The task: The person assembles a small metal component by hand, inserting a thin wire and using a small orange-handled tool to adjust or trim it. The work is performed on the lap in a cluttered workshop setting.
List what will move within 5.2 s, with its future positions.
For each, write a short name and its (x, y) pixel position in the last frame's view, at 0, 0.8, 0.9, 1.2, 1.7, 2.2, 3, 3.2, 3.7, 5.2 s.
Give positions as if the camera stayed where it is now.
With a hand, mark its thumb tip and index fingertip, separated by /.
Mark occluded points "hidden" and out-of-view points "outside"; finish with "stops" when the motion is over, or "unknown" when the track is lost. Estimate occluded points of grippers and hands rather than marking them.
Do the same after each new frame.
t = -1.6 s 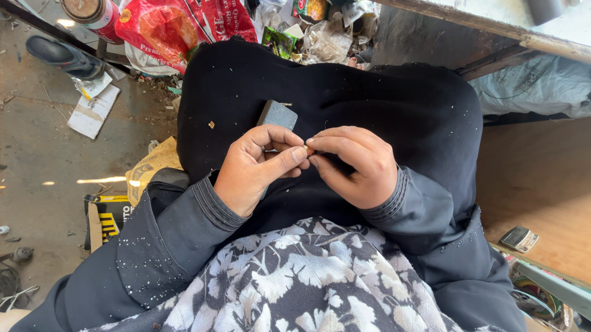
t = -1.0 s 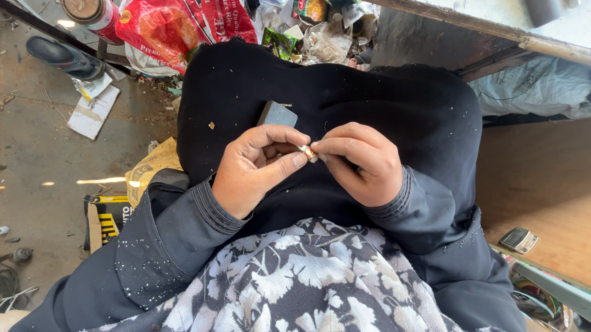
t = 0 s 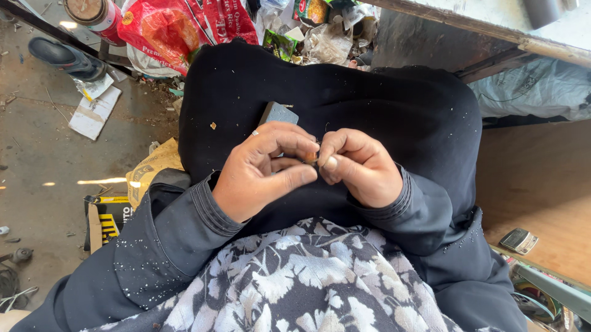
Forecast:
small metal component with copper winding: (314, 159) (307, 165) (306, 165) (317, 172) (315, 169) (313, 166) (308, 161) (308, 160) (309, 163) (317, 171)
left hand: (307, 174)/(310, 152) (303, 175)/(300, 146) (303, 174)/(302, 146) (306, 177)/(311, 164) (310, 181)/(315, 173) (309, 177)/(313, 159) (304, 173)/(306, 157) (302, 171)/(304, 155) (304, 177)/(312, 154) (306, 181)/(320, 161)
right hand: (330, 160)/(325, 161) (329, 170)/(326, 171) (330, 169)/(326, 171) (333, 173)/(326, 176) (339, 169)/(340, 173) (337, 173)/(336, 168) (317, 170)/(319, 159) (313, 168)/(321, 157) (317, 165)/(319, 156) (325, 168)/(330, 164)

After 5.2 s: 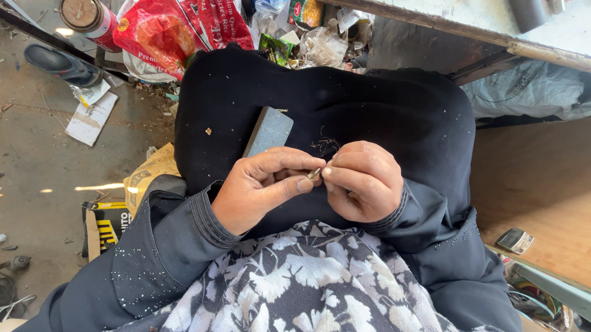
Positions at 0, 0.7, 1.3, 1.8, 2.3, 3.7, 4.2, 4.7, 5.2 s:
small metal component with copper winding: (315, 174) (297, 155) (306, 159) (306, 169) (297, 170) (280, 191) (299, 199) (291, 196) (272, 184)
orange-handled scissors: hidden outside outside outside (338, 165) (314, 219) (318, 215) (314, 214) (309, 214)
left hand: (304, 184)/(318, 164) (287, 165)/(288, 153) (293, 176)/(297, 154) (286, 172)/(298, 154) (272, 169)/(286, 155) (271, 193)/(266, 185) (285, 204)/(284, 193) (277, 201)/(274, 192) (264, 189)/(267, 170)
right hand: (323, 172)/(327, 168) (436, 83)/(444, 72) outside outside (323, 197)/(309, 157) (298, 240)/(300, 186) (297, 253)/(300, 180) (288, 236)/(301, 186) (290, 236)/(295, 185)

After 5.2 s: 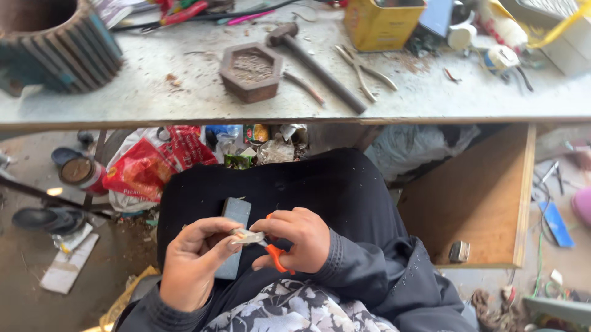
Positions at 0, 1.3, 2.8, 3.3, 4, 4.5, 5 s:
small metal component with copper winding: (239, 236) (253, 232) (243, 223) (253, 233) (256, 238) (265, 242) (254, 234)
orange-handled scissors: (263, 242) (270, 235) (263, 241) (275, 232) (268, 242) (277, 240) (267, 236)
left hand: (234, 241)/(234, 226) (244, 238)/(243, 228) (239, 231)/(238, 219) (250, 244)/(244, 230) (251, 248)/(249, 238) (259, 251)/(255, 241) (247, 243)/(246, 233)
right hand: (259, 273)/(254, 229) (265, 245)/(260, 223) (260, 285)/(255, 255) (262, 271)/(262, 210) (264, 280)/(261, 224) (265, 256)/(267, 229) (261, 272)/(261, 216)

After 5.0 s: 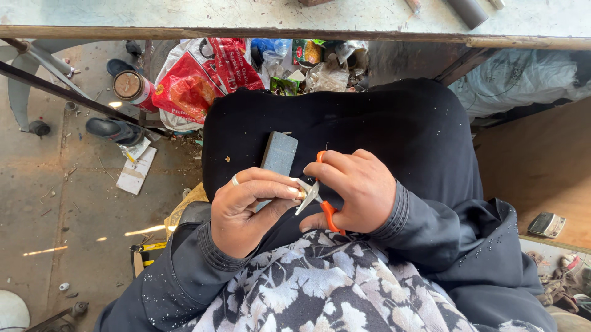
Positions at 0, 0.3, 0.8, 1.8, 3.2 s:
small metal component with copper winding: (301, 194) (301, 195) (311, 196) (296, 180) (297, 187)
orange-handled scissors: (315, 194) (313, 196) (318, 190) (314, 181) (315, 189)
left hand: (292, 203)/(291, 192) (293, 204)/(291, 192) (299, 205)/(298, 194) (289, 185)/(294, 178) (295, 197)/(295, 187)
right hand: (307, 233)/(308, 170) (306, 237)/(304, 171) (306, 210)/(315, 185) (306, 208)/(311, 155) (302, 215)/(313, 174)

